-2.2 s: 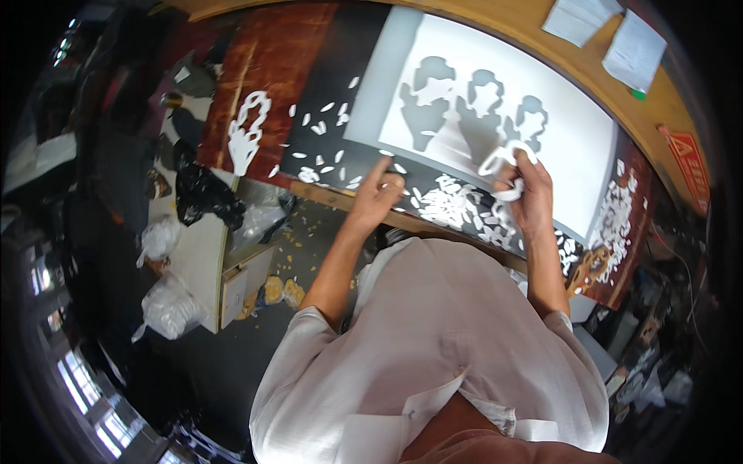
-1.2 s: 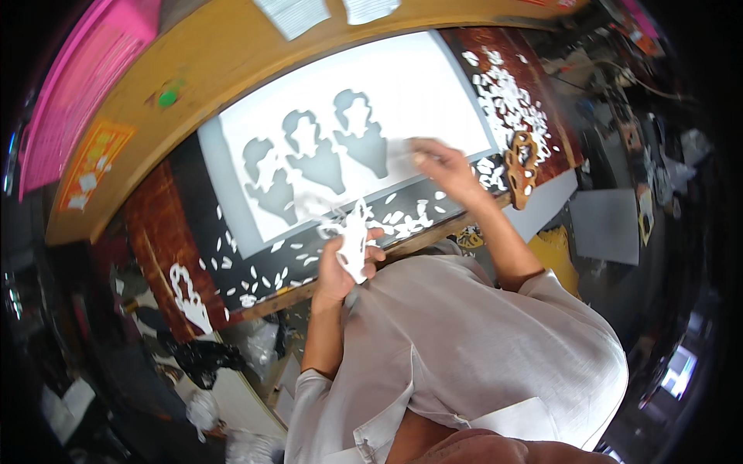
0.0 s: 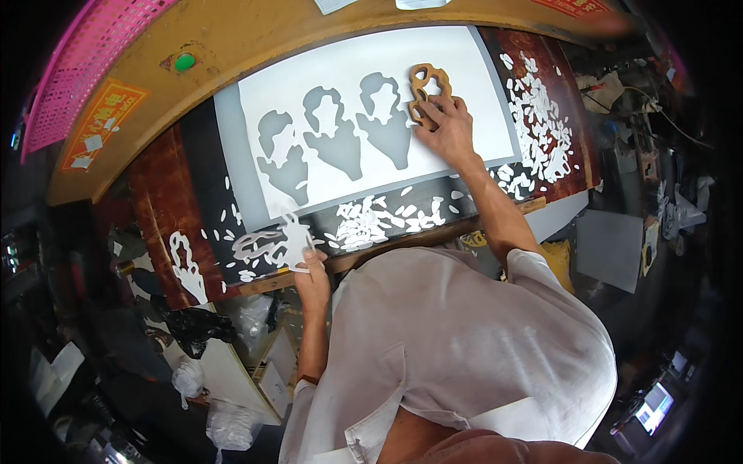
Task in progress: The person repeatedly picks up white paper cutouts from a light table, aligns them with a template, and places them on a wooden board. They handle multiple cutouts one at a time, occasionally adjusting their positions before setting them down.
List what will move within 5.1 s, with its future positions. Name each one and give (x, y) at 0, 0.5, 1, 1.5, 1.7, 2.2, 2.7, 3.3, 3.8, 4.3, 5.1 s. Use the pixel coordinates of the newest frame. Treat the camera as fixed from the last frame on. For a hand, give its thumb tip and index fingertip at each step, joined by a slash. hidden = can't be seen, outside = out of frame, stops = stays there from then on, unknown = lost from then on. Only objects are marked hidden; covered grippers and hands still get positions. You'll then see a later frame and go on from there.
wooden cutting die: (431, 99) (428, 91) (455, 150) (455, 150) (455, 150) (455, 150) (426, 78) (479, 78) (472, 80) (485, 106) hidden
bunch of white paper cutouts: (286, 241) (301, 236) (285, 217) (279, 221) (279, 221) (283, 231) (372, 120) (383, 110) (384, 128) (391, 119) (381, 201)
sliding wooden press table with black mat: (360, 168) (360, 168) (360, 138) (370, 162) (370, 167) (373, 159) (369, 146) (369, 146) (369, 146) (394, 123) (389, 177)
left hand: (311, 249)/(322, 258) (319, 240)/(324, 249) (302, 223)/(314, 229) (291, 225)/(301, 218) (293, 226)/(299, 216) (292, 236)/(301, 225) (394, 123)/(412, 123) (407, 126)/(417, 133) (409, 133)/(416, 142) (409, 134)/(408, 136) (393, 211)/(390, 208)
right hand: (421, 128)/(424, 106) (418, 125)/(422, 102) (471, 153)/(481, 133) (473, 182)/(481, 163) (461, 191)/(466, 190) (463, 196)/(468, 195) (410, 124)/(411, 91) (476, 92)/(476, 71) (461, 115)/(463, 93) (504, 158)/(511, 140) (471, 204)/(474, 195)

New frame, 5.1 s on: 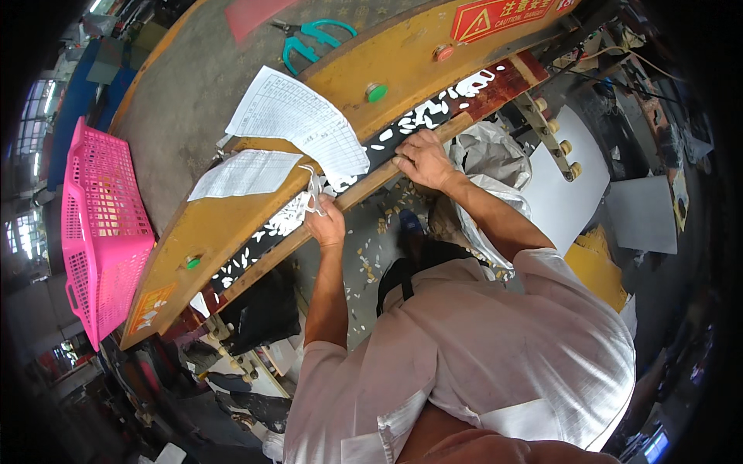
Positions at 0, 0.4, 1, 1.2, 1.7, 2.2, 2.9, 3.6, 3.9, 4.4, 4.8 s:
wooden cutting die: hidden hidden (407, 142) (425, 134) (496, 115) (501, 131) (478, 161) (484, 167) stops
bunch of white paper cutouts: (315, 193) (315, 199) (393, 189) (394, 188) (391, 191) (387, 199) (381, 210) (380, 214) (374, 200) (359, 209) (345, 242)
white paper cutout: hidden hidden hidden (398, 155) (398, 155) (398, 155) (398, 155) (406, 168) (434, 52) (370, 160) hidden
sliding wooden press table with black mat: (342, 180) (344, 183) (360, 223) stops
left hand: (325, 196)/(330, 198) (327, 208)/(337, 211) (410, 194)/(422, 195) (409, 196)/(420, 196) (408, 194)/(417, 197) (400, 203)/(409, 205) (393, 216)/(409, 221) (394, 214)/(409, 218) (394, 213)/(407, 218) (382, 212)/(399, 213) (347, 251)/(371, 246)
right hand: (399, 160)/(400, 152) (405, 172)/(408, 162) (419, 180)/(409, 153) (429, 142)/(425, 130) (526, 113)/(500, 111) (502, 142)/(502, 119) (480, 195)/(478, 159) (442, 201)/(436, 195) (447, 24)/(454, 34) (392, 146)/(391, 147) (369, 278)/(363, 272)

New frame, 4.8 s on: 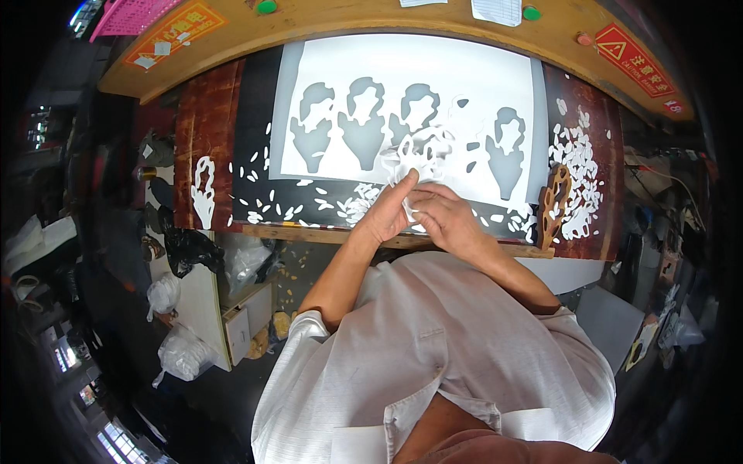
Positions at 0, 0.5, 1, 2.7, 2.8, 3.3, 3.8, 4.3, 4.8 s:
bunch of white paper cutouts: (418, 162) (380, 175) (358, 177) (346, 207) (346, 210) (349, 211) (347, 228) (328, 221) (288, 197)
left hand: (411, 171)/(431, 182) (378, 203)/(381, 190) (350, 202)/(356, 194) (343, 208)/(350, 211) (348, 209)/(353, 210) (348, 213)/(347, 213) (345, 226)/(346, 223) (312, 231)/(299, 200) (256, 195)/(296, 195)
right hand: (418, 212)/(416, 202) (378, 206)/(371, 191) (360, 199)/(356, 185) (368, 190)/(364, 190) (354, 203)/(351, 205) (367, 191)/(363, 192) (401, 156)/(395, 152) (346, 180)/(339, 185) (291, 167)/(292, 164)

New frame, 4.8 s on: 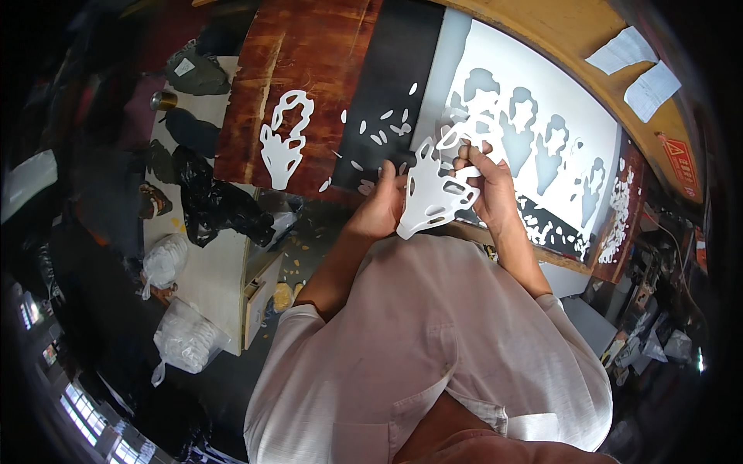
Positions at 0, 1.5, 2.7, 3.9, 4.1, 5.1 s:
bunch of white paper cutouts: (441, 180) (284, 108) (384, 185) (375, 187) (366, 176) (359, 169)
left hand: (389, 164)/(429, 176) (285, 122)/(266, 103) (383, 188)/(395, 177) (386, 217)/(353, 161) (377, 225)/(348, 169) (366, 216)/(337, 170)
right hand: (472, 152)/(470, 148) (409, 153)/(401, 151) (408, 156)/(392, 156) (399, 166)/(388, 181) (386, 151)/(377, 149) (382, 136)/(372, 136)

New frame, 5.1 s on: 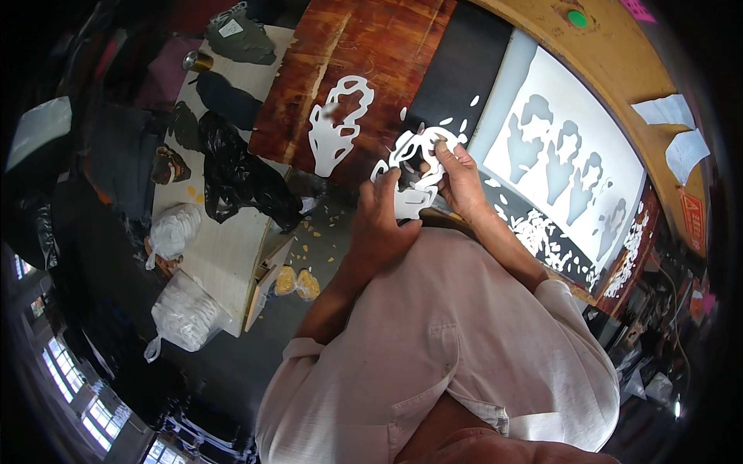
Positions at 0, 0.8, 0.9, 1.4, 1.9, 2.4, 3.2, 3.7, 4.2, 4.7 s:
bunch of white paper cutouts: (413, 172) (423, 177) (423, 178) (424, 183) (396, 193) (412, 197) (419, 205) (418, 209) (427, 198) (422, 215)
left hand: (412, 221)/(394, 169) (413, 222)/(401, 174) (415, 223)/(402, 175) (412, 230)/(406, 185) (370, 204)/(395, 180) (396, 223)/(410, 188) (399, 206)/(429, 198) (394, 189)/(439, 185) (395, 183)/(443, 168) (404, 208)/(449, 181)
right hand: (441, 143)/(430, 140) (456, 154)/(451, 138) (458, 155)/(453, 140) (477, 151)/(448, 150) (463, 165)/(454, 160) (467, 160)/(459, 157) (473, 166)/(461, 154) (446, 231)/(455, 185) (444, 247)/(445, 222) (550, 162)/(538, 153)

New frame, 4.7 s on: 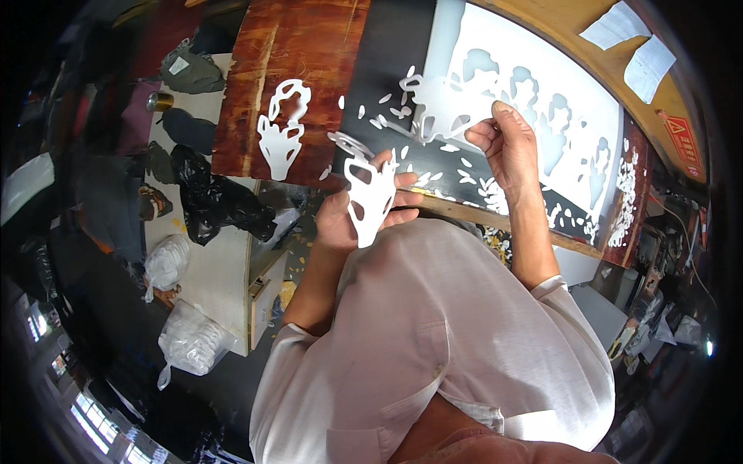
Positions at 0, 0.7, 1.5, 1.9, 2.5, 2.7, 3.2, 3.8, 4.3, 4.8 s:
bunch of white paper cutouts: (367, 191) (383, 157) (409, 198) (374, 165) (406, 192) (401, 197) (387, 201) (280, 118) (281, 120) (294, 119)
left hand: (342, 186)/(392, 153) (344, 144)/(388, 113) (405, 188)/(439, 178) (395, 208)/(398, 191) (389, 224)/(386, 183) (386, 223)/(386, 183) (377, 222)/(377, 187) (318, 144)/(267, 123) (309, 155)/(269, 138) (451, 155)/(450, 136)
right hand: (497, 107)/(483, 103) (417, 195)/(407, 194) (452, 98)/(423, 95) (443, 141)/(426, 160) (433, 154)/(428, 165) (423, 179)/(425, 181) (416, 191)/(415, 192) (291, 82)/(290, 62) (296, 98)/(282, 78) (501, 167)/(498, 153)

